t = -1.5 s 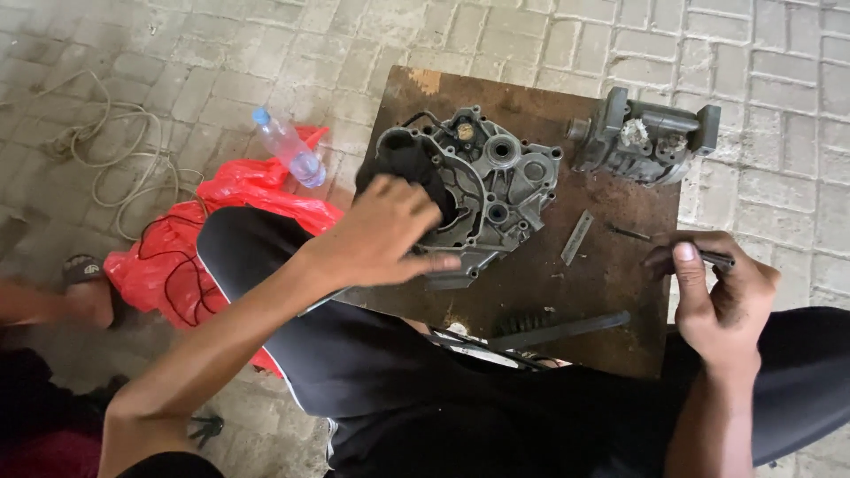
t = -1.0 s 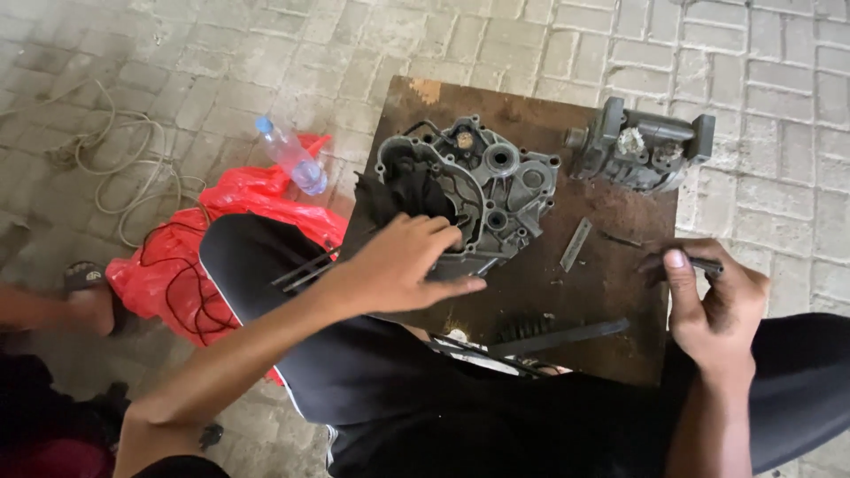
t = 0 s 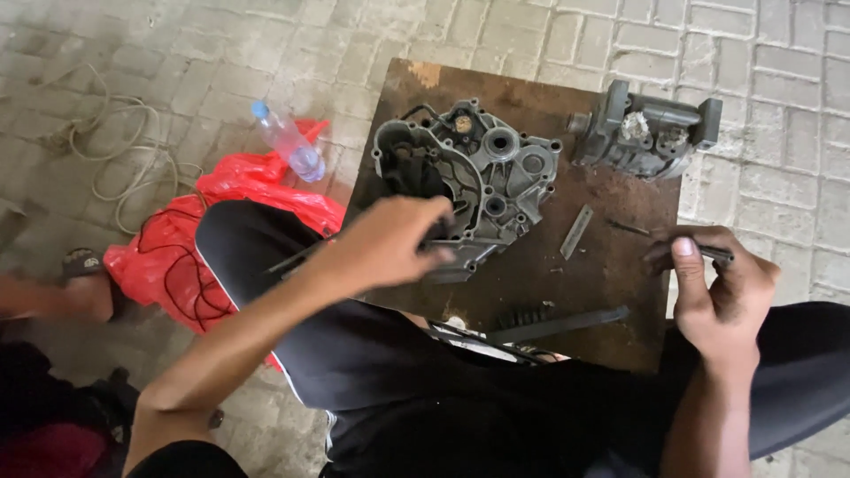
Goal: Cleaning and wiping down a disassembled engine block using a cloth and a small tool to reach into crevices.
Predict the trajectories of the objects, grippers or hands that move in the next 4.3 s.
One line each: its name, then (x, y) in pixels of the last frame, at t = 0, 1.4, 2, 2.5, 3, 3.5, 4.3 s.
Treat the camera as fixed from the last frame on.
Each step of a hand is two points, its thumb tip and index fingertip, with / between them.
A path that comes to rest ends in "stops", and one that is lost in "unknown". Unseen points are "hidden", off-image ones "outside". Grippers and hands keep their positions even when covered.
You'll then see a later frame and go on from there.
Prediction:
black cloth rag: (414, 186) (417, 191) (428, 202) (429, 197) (430, 199) (421, 192) (494, 213)
left hand: (446, 259)/(442, 228) (458, 249)/(480, 206) (481, 275)/(482, 194) (494, 278)/(486, 186) (485, 280)/(486, 197) (475, 263)/(480, 195) (485, 261)/(495, 202)

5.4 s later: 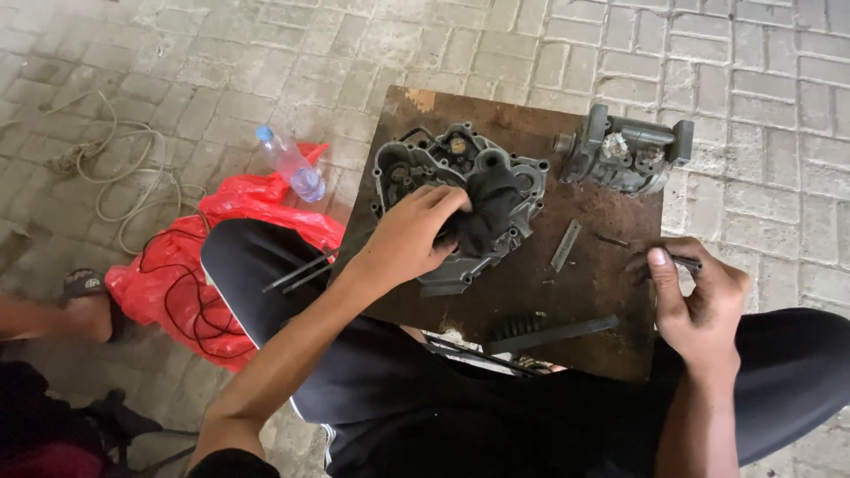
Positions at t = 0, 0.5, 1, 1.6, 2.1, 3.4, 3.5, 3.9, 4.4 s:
black cloth rag: (483, 212) (446, 212) (445, 216) (445, 217) (444, 217) (381, 198) (377, 192) (320, 159) (385, 185)
small thin screwdriver: (647, 251) (642, 251) (640, 253) (645, 256) (644, 255) (620, 256) (617, 265) (580, 242) (584, 241)
left hand: (444, 245)/(461, 211) (441, 218)/(444, 184) (459, 229)/(453, 208) (443, 233)/(440, 214) (441, 233)/(448, 207) (375, 161)/(350, 172) (364, 163)/(340, 173) (279, 154)/(262, 160) (369, 135)/(337, 136)
right hand: (649, 252)/(644, 260) (648, 253)/(646, 251) (646, 256)/(643, 260) (650, 259)/(646, 258) (649, 259)/(643, 260) (611, 276)/(612, 259) (594, 282)/(594, 259) (577, 267)/(579, 251) (556, 267)/(574, 221)

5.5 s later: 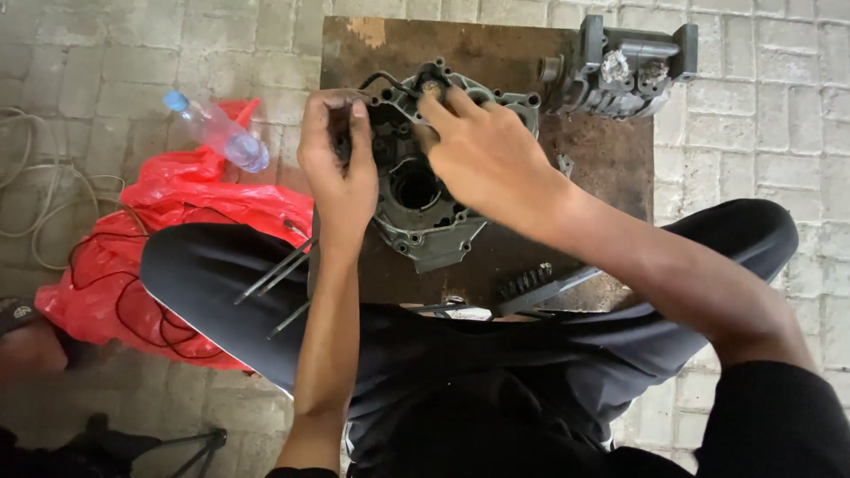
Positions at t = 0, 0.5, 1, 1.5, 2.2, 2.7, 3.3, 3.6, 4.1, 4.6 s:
black cloth rag: (432, 113) (409, 123) (427, 152) (392, 138) (382, 158) (385, 190) (383, 196) (385, 200) (399, 206) (354, 165)
left hand: (361, 111)/(360, 106) (356, 114)/(356, 109) (347, 112)/(349, 107) (334, 113)/(338, 104) (294, 119)/(304, 117) (296, 126)/(308, 131) (299, 127)/(304, 134) (299, 130)/(301, 126) (297, 135)/(303, 132) (286, 140)/(303, 116)
right hand: (455, 156)/(455, 147) (439, 147)/(445, 149) (446, 176)/(454, 173) (419, 164)/(419, 155) (393, 166)/(379, 161) (383, 189)/(382, 193) (395, 218)/(395, 220) (404, 209)/(400, 208) (409, 207)/(403, 201) (361, 201)/(351, 140)

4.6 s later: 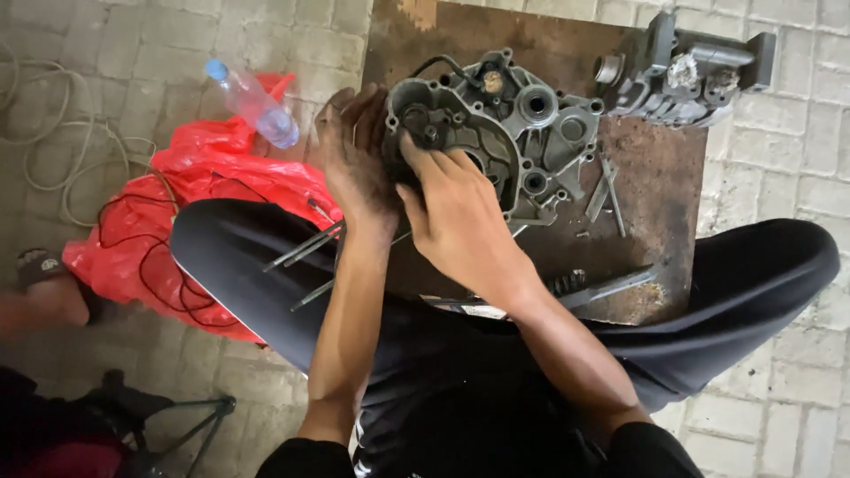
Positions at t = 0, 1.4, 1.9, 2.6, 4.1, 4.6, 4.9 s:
black cloth rag: (402, 153) (404, 99) (396, 96) (406, 87) (394, 88) (399, 90) (405, 86)
left hand: (328, 115)/(347, 91) (384, 101)/(355, 76) (384, 46)/(377, 29) (370, 11)/(378, 14) (367, 47)/(384, 1) (379, 32)/(391, 33) (376, 60)/(386, 54)
right hand: (403, 191)/(402, 126) (623, 208)/(606, 208) (624, 223)/(604, 229) (620, 232)/(613, 241) (608, 237)/(592, 232) (599, 240)/(588, 238) (601, 240)/(588, 238)

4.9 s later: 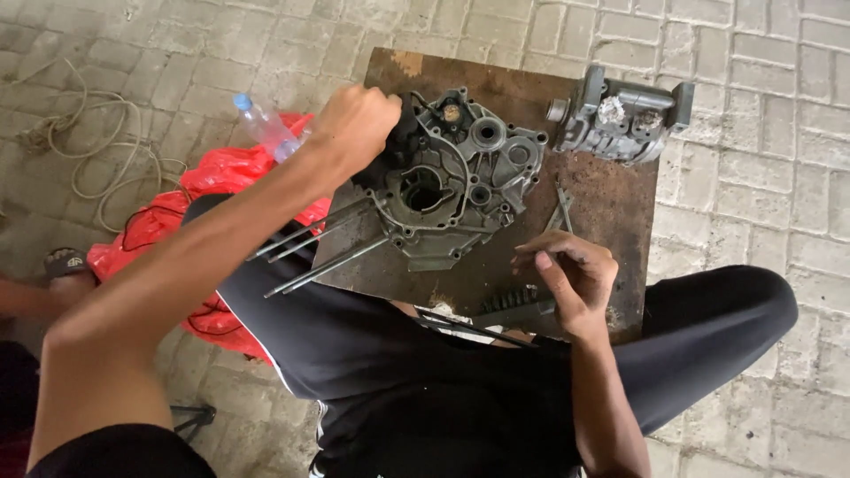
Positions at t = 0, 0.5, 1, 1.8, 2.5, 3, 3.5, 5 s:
black cloth rag: (390, 143) (376, 74) (389, 135) (389, 131) (380, 141) (384, 145) (394, 144) (385, 166)
left hand: (368, 124)/(375, 120) (353, 75)/(360, 50) (393, 152)/(371, 132) (381, 150)/(365, 132) (391, 161)/(364, 132) (375, 155)/(362, 152) (383, 179)/(371, 162) (381, 175)/(370, 163)
right hand: (537, 258)/(527, 257) (541, 256)/(530, 253) (539, 258)/(531, 257) (541, 256)/(532, 257) (539, 257)/(528, 255) (542, 263)/(533, 258) (543, 255)/(544, 273) (545, 254)/(544, 272)

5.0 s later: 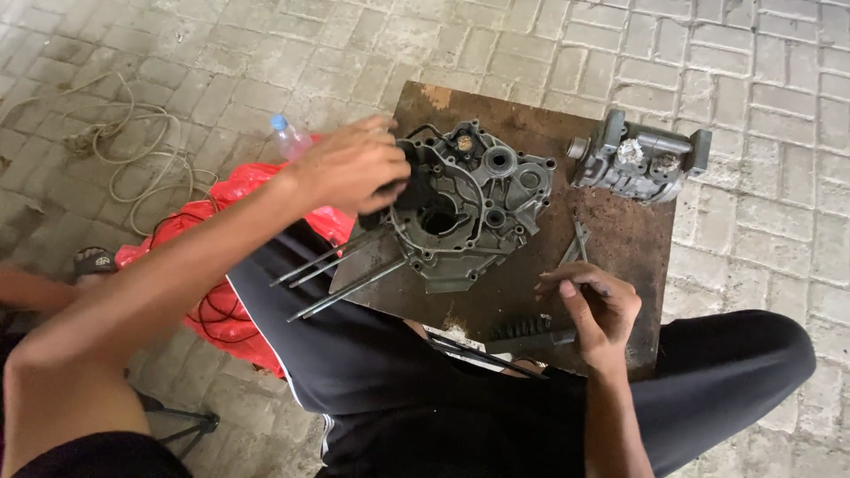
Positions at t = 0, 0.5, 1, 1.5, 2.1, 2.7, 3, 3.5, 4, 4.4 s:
black cloth rag: (405, 186) (412, 193) (413, 215) (405, 196) (416, 212) (436, 218) (452, 220) (446, 223) (465, 222) (458, 232)
left hand: (400, 194)/(390, 182) (401, 204)/(386, 194) (394, 220)/(381, 212) (393, 190)/(373, 178) (407, 205)/(387, 203) (441, 240)/(429, 248) (464, 251)/(445, 264) (447, 242)/(451, 241) (479, 238)/(466, 236) (449, 249)/(453, 238)
right hand: (559, 281)/(557, 298) (564, 282)/(556, 294) (566, 284)/(561, 300) (561, 279)/(551, 291) (515, 278)/(523, 236) (494, 273)/(498, 236) (494, 273)/(498, 235) (496, 275)/(498, 237) stops

